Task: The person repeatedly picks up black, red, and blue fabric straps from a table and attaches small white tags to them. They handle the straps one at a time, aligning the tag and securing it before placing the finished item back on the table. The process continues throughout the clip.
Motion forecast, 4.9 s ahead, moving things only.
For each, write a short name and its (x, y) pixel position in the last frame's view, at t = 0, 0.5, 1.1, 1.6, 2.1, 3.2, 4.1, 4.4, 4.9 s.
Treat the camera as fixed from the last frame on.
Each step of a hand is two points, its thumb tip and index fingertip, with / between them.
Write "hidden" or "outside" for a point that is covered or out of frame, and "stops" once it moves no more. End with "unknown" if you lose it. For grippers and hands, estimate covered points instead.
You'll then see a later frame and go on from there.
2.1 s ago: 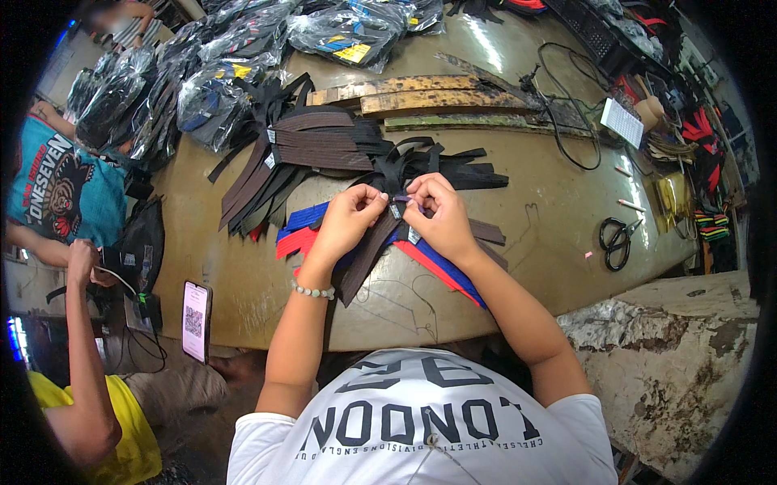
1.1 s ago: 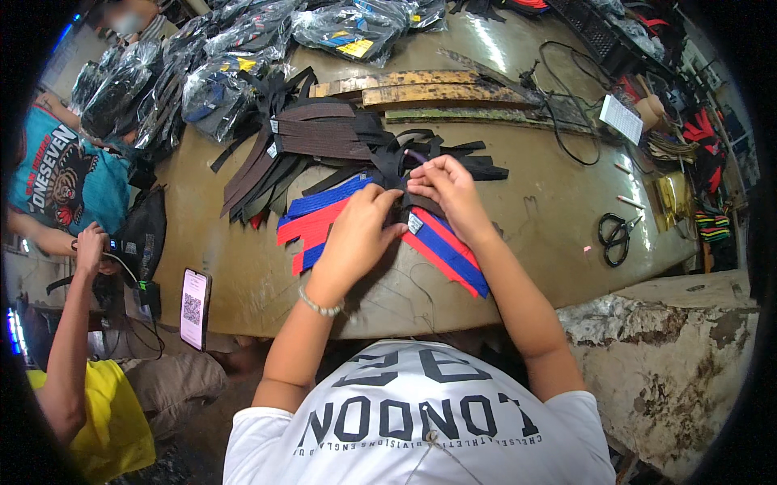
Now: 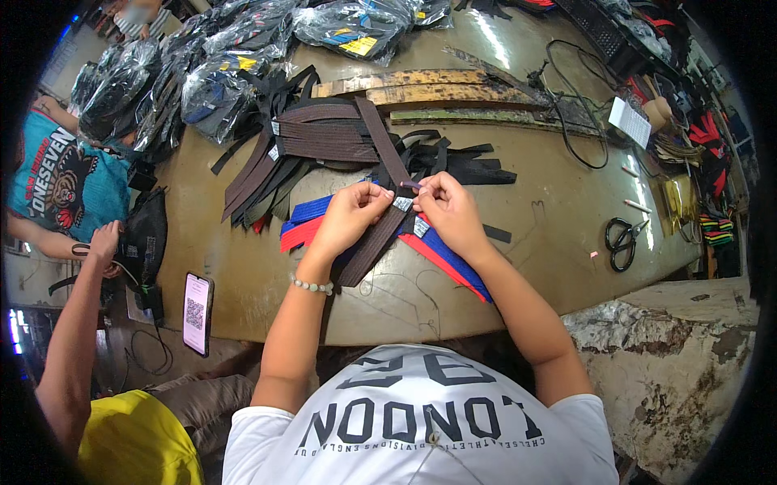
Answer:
thin purple stick tool: (412, 186) (405, 195) (432, 192) (429, 196) (439, 169) (501, 134) (402, 189) (396, 199) (388, 204)
brown V-shaped sandal strap: (404, 198) (402, 200) (409, 200) (411, 199) (409, 199) (303, 118) (287, 119) stops
left hand: (391, 197)/(388, 203) (389, 196)/(387, 202) (383, 185)/(377, 193) (410, 223)/(408, 212) (461, 288)/(458, 279) (324, 140)/(316, 132) (387, 204)/(382, 206) (376, 202)/(374, 206) (372, 204)/(371, 209)
right hand: (418, 192)/(422, 194) (410, 203)/(420, 202) (440, 196)/(447, 197) (440, 199)/(444, 199) (449, 170)/(447, 180) (508, 145)/(499, 148) (407, 197)/(412, 199) (401, 211)/(412, 209) (396, 216)/(406, 211)

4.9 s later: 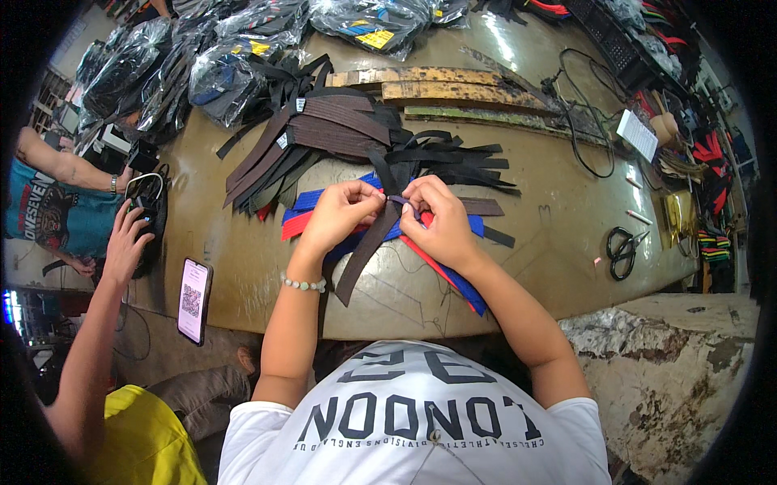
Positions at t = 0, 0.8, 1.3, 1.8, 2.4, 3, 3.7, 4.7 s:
thin purple stick tool: (398, 199) (437, 156) (427, 164) (414, 193) (421, 180) (413, 201) (430, 177) (434, 195)
brown V-shaped sandal strap: (393, 205) (407, 203) stops
left hand: (381, 197)/(379, 203) (400, 224)/(395, 202) (399, 207)/(395, 201) (389, 203)/(386, 208) (393, 203)/(389, 201) (375, 187)/(381, 195) (399, 206)/(395, 201) (228, 170)/(236, 165)
right hand: (406, 211)/(415, 207) (451, 165)/(443, 172) (442, 173)/(437, 179) (418, 199)/(423, 202) (426, 184)/(424, 191) (424, 201)/(425, 206) (436, 180)/(432, 189) (442, 199)/(447, 203)

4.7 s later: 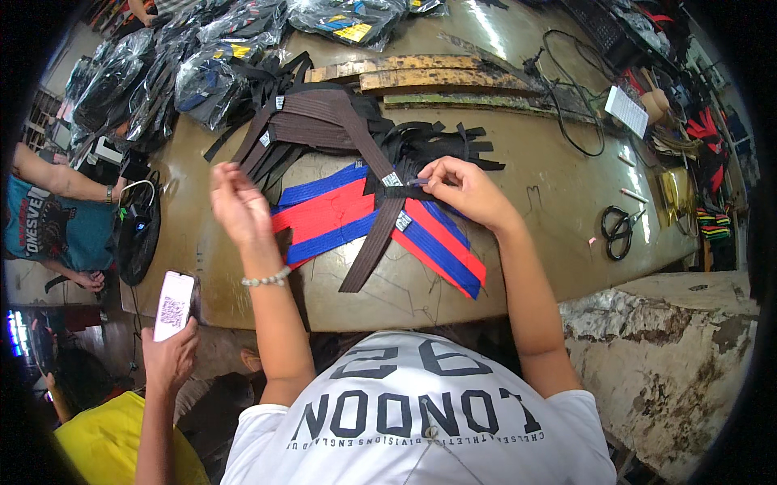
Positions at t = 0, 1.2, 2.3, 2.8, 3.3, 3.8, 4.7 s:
thin purple stick tool: (418, 182) (494, 116) (428, 147) (420, 153) (416, 157) (405, 171) (504, 121)
brown V-shaped sandal strap: (393, 189) (352, 106) (275, 105) stops
blue V-shaped sandal strap: (399, 222) (399, 222) (399, 183) (398, 183) (399, 182) (397, 182) (395, 167)
left hand: (213, 171)/(221, 166) (336, 107)/(328, 104) (391, 174)/(381, 159) (388, 169)/(388, 172) (392, 164)/(387, 163) (383, 165)/(383, 169) (383, 188)/(378, 169)
right hand: (426, 185)/(432, 189) (501, 128)/(492, 132) (435, 159)/(431, 164) (426, 159)/(427, 168) (423, 164)/(423, 171) (411, 178)/(416, 181) (515, 128)/(510, 129)

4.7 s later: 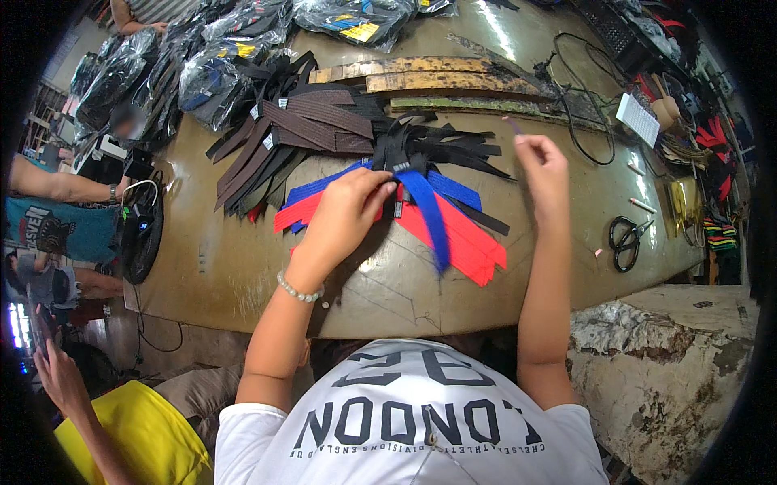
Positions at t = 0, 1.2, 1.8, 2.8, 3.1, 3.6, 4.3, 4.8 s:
thin purple stick tool: (514, 127) (411, 163) (426, 152) (427, 162) (502, 130) (474, 136) (456, 134) (507, 80)
blue V-shaped sandal strap: (401, 173) (397, 181) (409, 185) (403, 184) (328, 62) (261, 100) stops
left hand: (388, 195)/(383, 175) (351, 166)/(350, 169) (400, 191)/(396, 183) (403, 204)/(380, 190) (318, 92)/(308, 78) (288, 167)/(288, 139) (487, 340)/(507, 319) (530, 388)/(546, 378)
right hand: (525, 135)/(519, 136) (415, 172)/(415, 176) (429, 167)/(429, 173) (440, 164)/(437, 169) (505, 142)/(497, 143) (479, 146)/(470, 152) (467, 143)/(465, 150) (526, 95)/(516, 103)

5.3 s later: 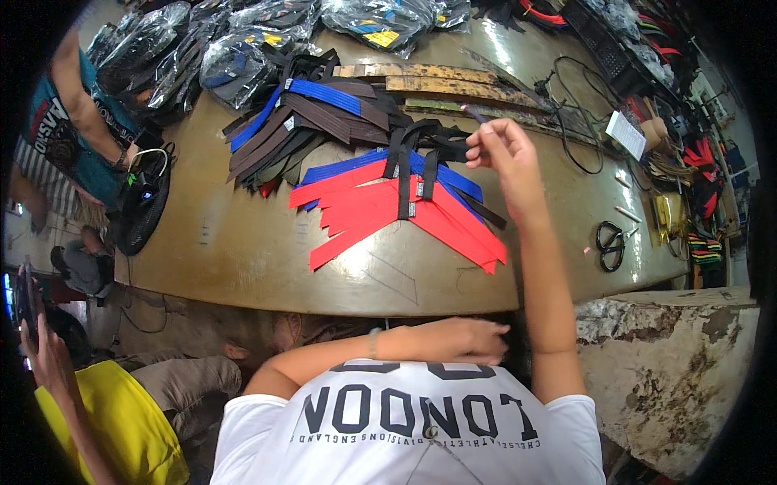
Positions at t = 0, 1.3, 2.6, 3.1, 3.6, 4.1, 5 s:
thin purple stick tool: (475, 115) (404, 201) (560, 181) (411, 181) (401, 197) (398, 196) (383, 202)
red V-shaped sandal strap: (407, 207) (397, 207) (398, 202) (397, 191) (395, 194) (393, 194) (367, 195)
left hand: (489, 360)/(497, 349) (386, 200)/(379, 203) (385, 219)/(386, 202) (383, 193)/(382, 195) (377, 198)/(373, 205) (376, 199)/(372, 205) (349, 194)/(344, 197)
right hand: (487, 129)/(479, 136) (409, 211)/(416, 209) (566, 195)/(564, 189) (416, 185)/(417, 187) (402, 204)/(410, 201) (400, 202)/(409, 200) (393, 212)/(401, 206)

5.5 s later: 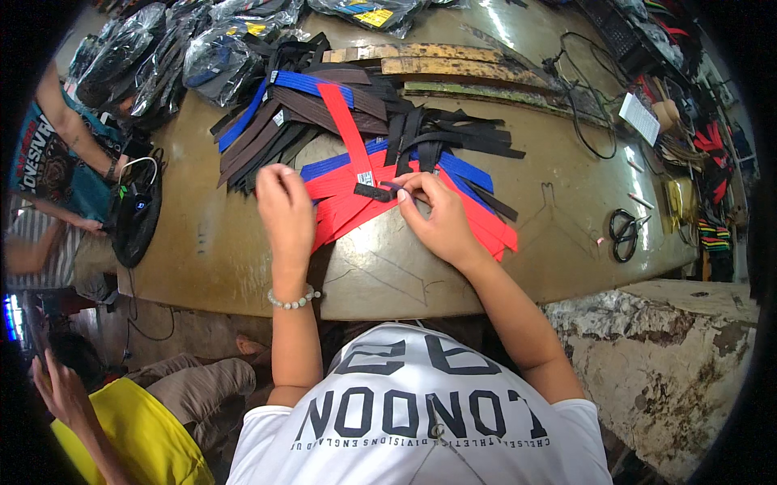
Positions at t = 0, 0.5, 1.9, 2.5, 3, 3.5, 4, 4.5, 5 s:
thin purple stick tool: (392, 186) (501, 141) (450, 147) (439, 165) (433, 175) (434, 171) (428, 175) (451, 154) (467, 142)
red V-shaped sandal strap: (369, 188) (354, 153) (256, 90) stops
left hand: (290, 171)/(290, 175) (366, 209)/(372, 183) (427, 174)/(413, 170) (417, 173)/(412, 173) (410, 177)/(407, 174) (411, 175)/(407, 174) (407, 171)/(401, 174) (336, 132)/(338, 139) (410, 200)/(410, 172)
right hand: (401, 194)/(407, 191) (504, 157)/(497, 160) (457, 160)/(452, 162) (443, 176)/(448, 177) (435, 184)/(444, 183) (437, 180)/(445, 181) (431, 185)/(442, 182) (457, 161)/(453, 167) (479, 154)/(472, 156)

